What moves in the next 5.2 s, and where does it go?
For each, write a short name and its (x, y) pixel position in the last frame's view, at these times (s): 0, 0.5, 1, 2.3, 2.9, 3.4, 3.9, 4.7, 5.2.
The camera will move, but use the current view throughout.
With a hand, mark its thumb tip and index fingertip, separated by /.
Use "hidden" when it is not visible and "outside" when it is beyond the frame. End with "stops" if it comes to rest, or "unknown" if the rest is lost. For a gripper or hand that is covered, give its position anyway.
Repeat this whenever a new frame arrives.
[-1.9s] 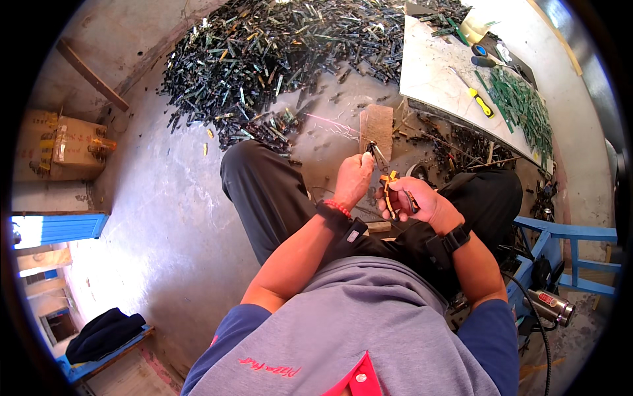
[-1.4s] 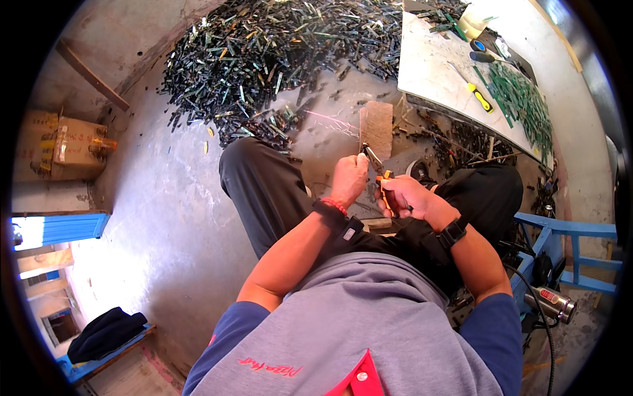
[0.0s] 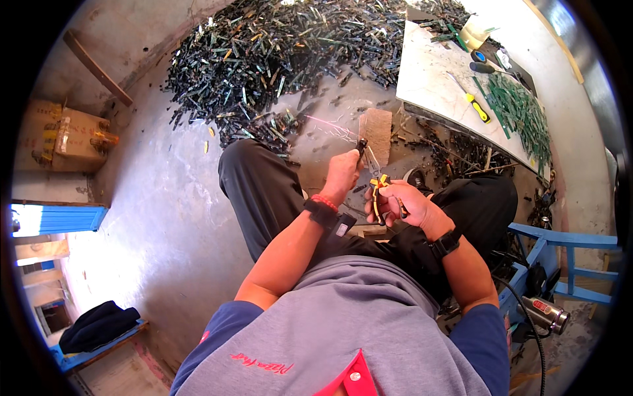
orange and black needle-nose pliers: (384, 181) (381, 179) (383, 178) (402, 170) (398, 173) (395, 171) (389, 175) (383, 180) (380, 179)
left hand: (355, 151)/(360, 166) (359, 152)/(363, 169) (360, 153)/(363, 169) (359, 150)/(363, 167) (357, 150)/(362, 167) (359, 151)/(363, 168) (364, 156)/(363, 169) stops

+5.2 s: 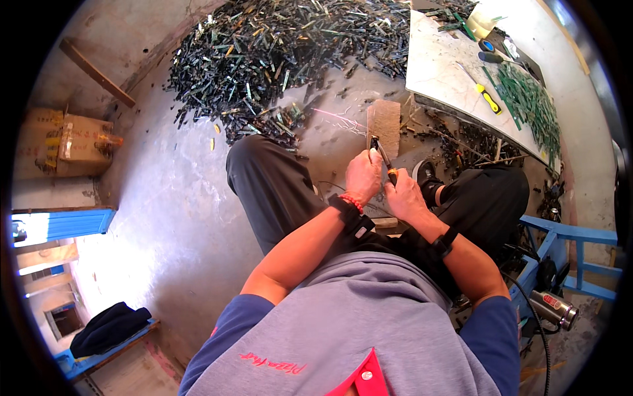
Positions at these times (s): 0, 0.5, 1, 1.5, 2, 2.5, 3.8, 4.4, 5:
right hand: (388, 183)/(397, 179) (398, 174)/(389, 178) (393, 183)/(399, 177) (391, 185)/(404, 173) (386, 187)/(397, 178) (406, 184)/(387, 184) (397, 173)/(383, 183) (389, 181)/(393, 186) (397, 176)/(383, 188)

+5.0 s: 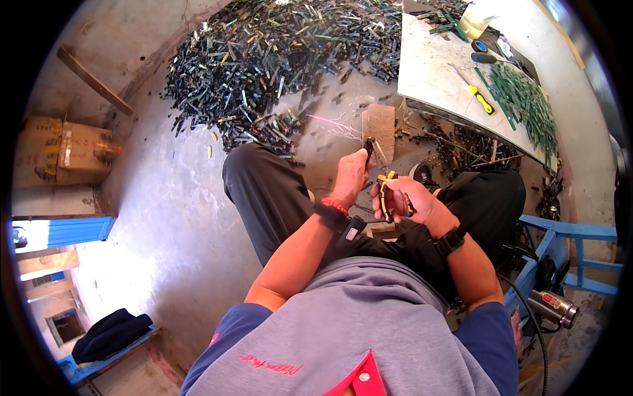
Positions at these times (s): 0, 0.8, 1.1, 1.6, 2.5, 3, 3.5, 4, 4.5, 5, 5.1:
orange and black needle-nose pliers: (387, 177) (386, 177) (387, 177) (394, 167) (452, 92) stops
narrow black circuit board strip: (368, 150) (369, 151) (368, 152) (356, 148) (366, 149) (365, 128) (375, 112) (368, 120) (369, 119) (381, 103) (376, 105)
left hand: (363, 150)/(370, 167) (365, 151)/(371, 168) (365, 152)/(371, 168) (352, 147)/(359, 162) (362, 145)/(372, 160) (358, 119)/(371, 139) (367, 107)/(376, 122) (360, 112)/(372, 126) (360, 104)/(376, 120) (349, 102)/(370, 132) (343, 100)/(366, 128)
right hand: (389, 181)/(376, 194) (389, 179)/(376, 194) (388, 178)/(378, 193) (391, 175)/(392, 175) (450, 102)/(465, 95) (452, 98)/(466, 89) (388, 117)/(380, 118) (377, 116)/(369, 118) (375, 116)/(368, 108) (382, 109)/(385, 105) (381, 115)/(383, 105)

